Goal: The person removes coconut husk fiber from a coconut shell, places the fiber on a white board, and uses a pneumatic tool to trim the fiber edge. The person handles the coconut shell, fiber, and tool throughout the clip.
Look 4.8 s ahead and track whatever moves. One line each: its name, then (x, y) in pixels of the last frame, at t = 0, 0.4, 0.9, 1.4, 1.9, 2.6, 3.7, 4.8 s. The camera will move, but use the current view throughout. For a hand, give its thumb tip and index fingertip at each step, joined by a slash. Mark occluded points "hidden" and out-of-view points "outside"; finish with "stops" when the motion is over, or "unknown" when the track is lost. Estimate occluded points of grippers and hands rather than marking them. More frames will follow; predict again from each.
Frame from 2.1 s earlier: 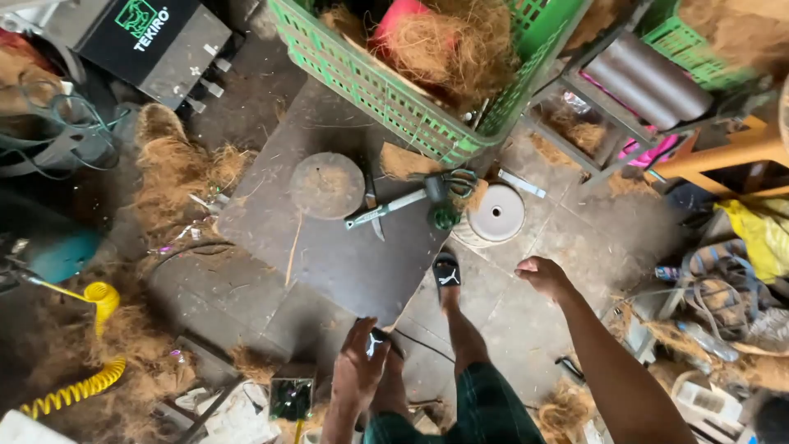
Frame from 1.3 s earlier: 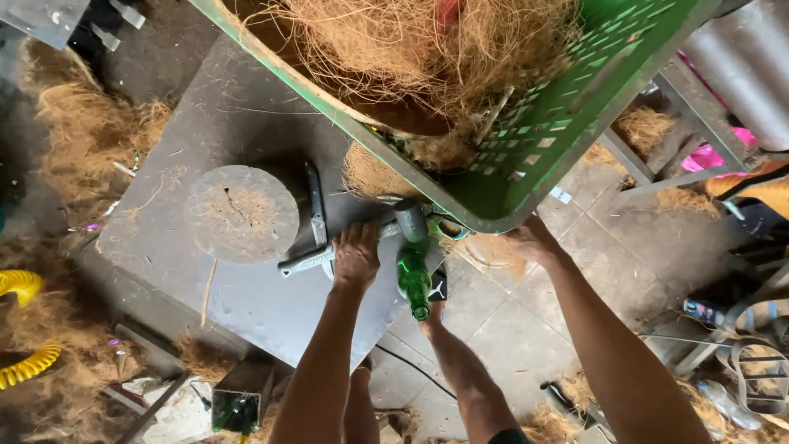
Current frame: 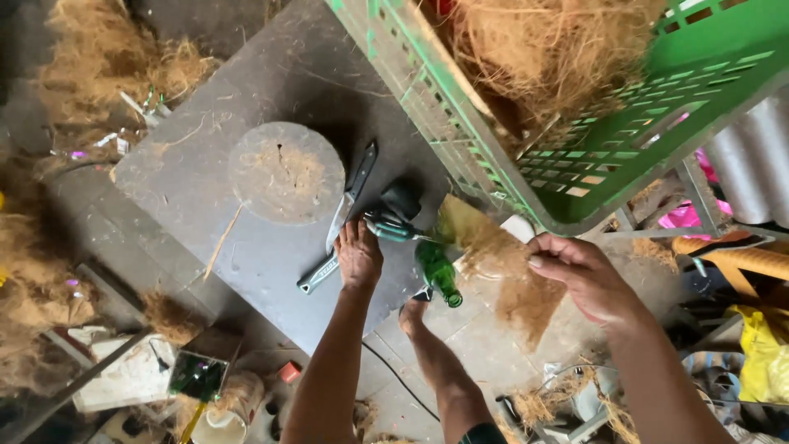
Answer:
long brown coconut fiber strip: (508, 265) (548, 300) outside outside outside outside hidden hidden
black mallet with gray-teal handle: (355, 241) (351, 245) (336, 284) stops
left hand: (366, 234)/(362, 215) (369, 254)/(344, 223) (373, 284)/(348, 261) outside/(385, 433) outside outside unknown
right hand: (534, 264)/(524, 255) (628, 326)/(613, 314) (759, 436)/(736, 417) outside outside unknown

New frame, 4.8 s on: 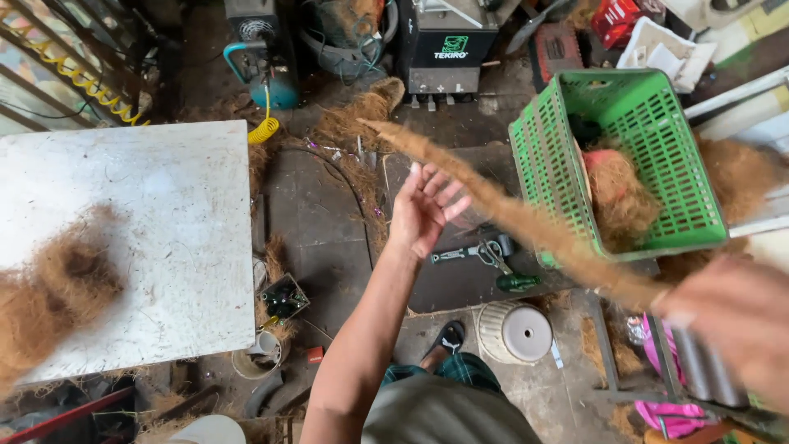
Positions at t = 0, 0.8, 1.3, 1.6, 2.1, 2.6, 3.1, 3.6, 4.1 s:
long brown coconut fiber strip: (518, 216) (471, 158) (436, 169) (454, 215) (367, 182) (309, 160) (368, 213) (424, 204) (428, 233)
left hand: (417, 163)/(442, 163) (450, 242)/(460, 212) (439, 248)/(449, 216) (419, 242)/(427, 216) (365, 216)/(364, 202) (333, 201)/(328, 192) (291, 258)/(281, 246) (272, 261)/(274, 260) (324, 240)/(302, 211)
right hand: (699, 347)/(651, 311) (453, 225)/(459, 224) (452, 222)/(452, 221) (479, 230)/(472, 229) (466, 301)/(467, 295) (457, 295)/(457, 282) (462, 202)/(461, 210) (533, 186)/(535, 196) (529, 201)/(533, 221)

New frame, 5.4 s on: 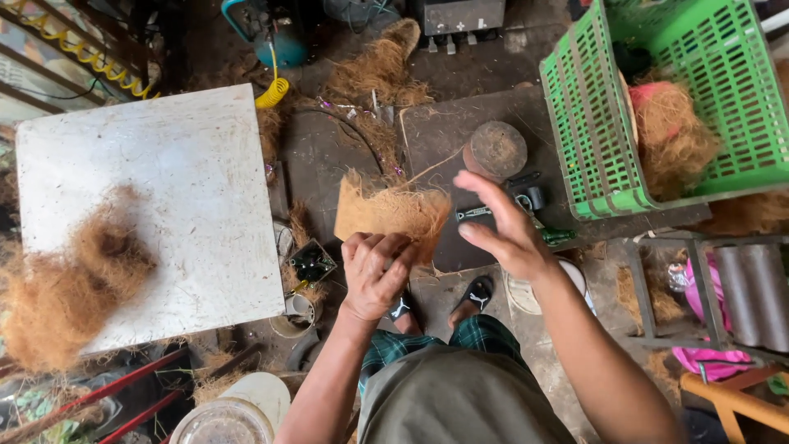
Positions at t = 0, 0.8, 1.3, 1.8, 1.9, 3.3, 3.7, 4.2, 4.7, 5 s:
long brown coconut fiber strip: (392, 215) (431, 179) (431, 251) (427, 257) (428, 256) (520, 215) (555, 137) (539, 138) (531, 150) (522, 159)
left hand: (413, 264)/(419, 250) (412, 280)/(414, 266) (408, 266)/(415, 265) (399, 258)/(401, 265) (398, 255)/(402, 263) (509, 236)/(515, 228) (486, 118)/(475, 115) (487, 112)/(493, 111) (470, 133)/(473, 134) (475, 126)/(471, 129)
right hand: (459, 229)/(457, 174) (432, 280)/(422, 276) (450, 272)/(436, 238) (461, 279)/(457, 226) (458, 281)/(455, 227) (538, 239)/(535, 234) (570, 194)/(568, 194) (525, 182)/(525, 182) (492, 159)/(496, 180) (455, 170)/(454, 182)

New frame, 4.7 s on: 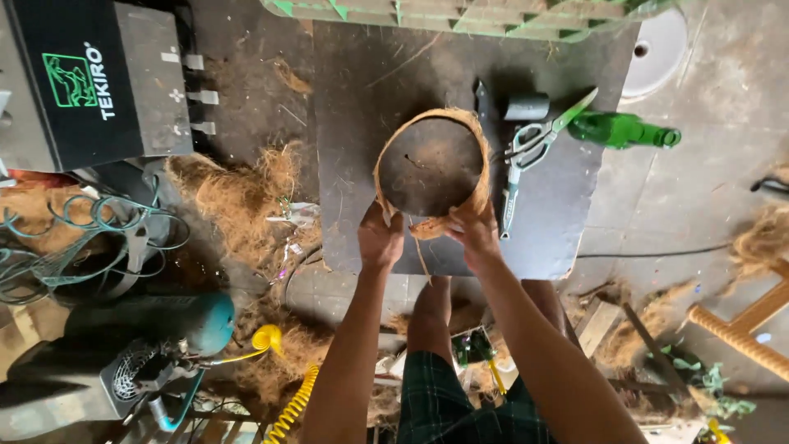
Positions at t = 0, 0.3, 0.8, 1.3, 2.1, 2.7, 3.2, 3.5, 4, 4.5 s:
long brown coconut fiber strip: (444, 115) (447, 119) (444, 111) (441, 109) (437, 93) (395, 350) outside outside outside outside
left hand: (391, 215)/(394, 211) (385, 215)/(388, 220) (377, 215)/(376, 224) (395, 216)/(400, 216) (342, 202)/(351, 208) outside outside outside outside outside
right hand: (451, 211)/(477, 193) (433, 230)/(443, 223) (458, 220)/(461, 222) (443, 224)/(436, 226) (500, 207)/(495, 205) (722, 216)/(757, 166) outside outside (706, 396)/(685, 381) (551, 434)/(524, 422)

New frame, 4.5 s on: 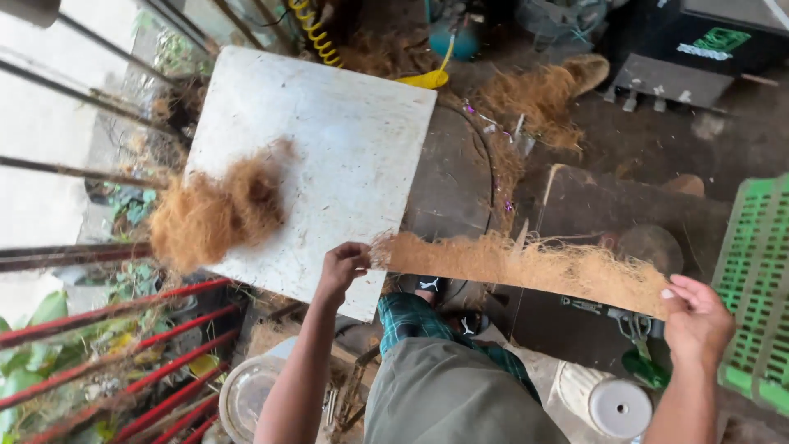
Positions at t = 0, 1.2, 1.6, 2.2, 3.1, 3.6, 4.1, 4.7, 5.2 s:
long brown coconut fiber strip: (520, 264) (384, 204) (394, 190) (395, 194) (398, 197) (381, 191) (368, 158) (608, 153) (758, 279)
left hand: (366, 259)/(368, 253) (357, 330)/(352, 329) (375, 320)/(368, 318) (369, 313)/(362, 310) (372, 313)/(366, 312) (351, 310)/(347, 306) (343, 258)/(325, 255) (470, 138)/(476, 139) (663, 188)/(661, 189)
right hand: (665, 292)/(675, 279) (433, 81)/(421, 75) (432, 72)/(420, 69) (431, 78)/(420, 75) (435, 82)/(426, 76) (418, 79)/(410, 75) (441, 83)/(416, 75) (708, 261)/(715, 257) (660, 373)/(653, 368)

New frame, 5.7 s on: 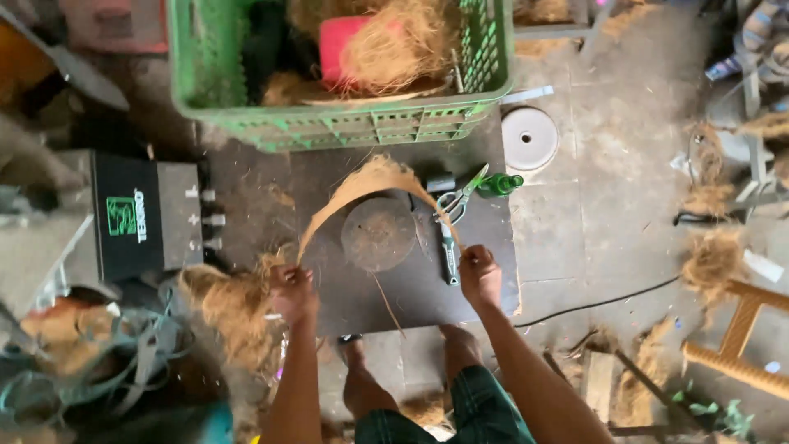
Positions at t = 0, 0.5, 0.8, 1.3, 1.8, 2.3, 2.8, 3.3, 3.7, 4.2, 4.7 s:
long brown coconut fiber strip: (380, 175) (387, 181) (399, 192) (397, 201) (396, 201) (396, 200) (395, 201) (397, 201) (400, 192) (462, 272) outside
left hand: (296, 268)/(294, 268) (299, 252)/(300, 252) (308, 265)/(309, 265) (355, 273)/(354, 275) (358, 277)/(358, 277) (347, 262)/(355, 269) (349, 248)/(349, 266) (352, 266)/(350, 276) (327, 246)/(328, 244) (353, 190)/(338, 169) outside
right hand: (467, 258)/(465, 256) (430, 281)/(431, 281) (419, 298)/(423, 296) (367, 284)/(371, 286) (362, 286)/(365, 280) (379, 274)/(376, 277) (382, 263)/(371, 277) (384, 273)/(377, 285) (408, 268)/(407, 281) (541, 403)/(539, 394) outside

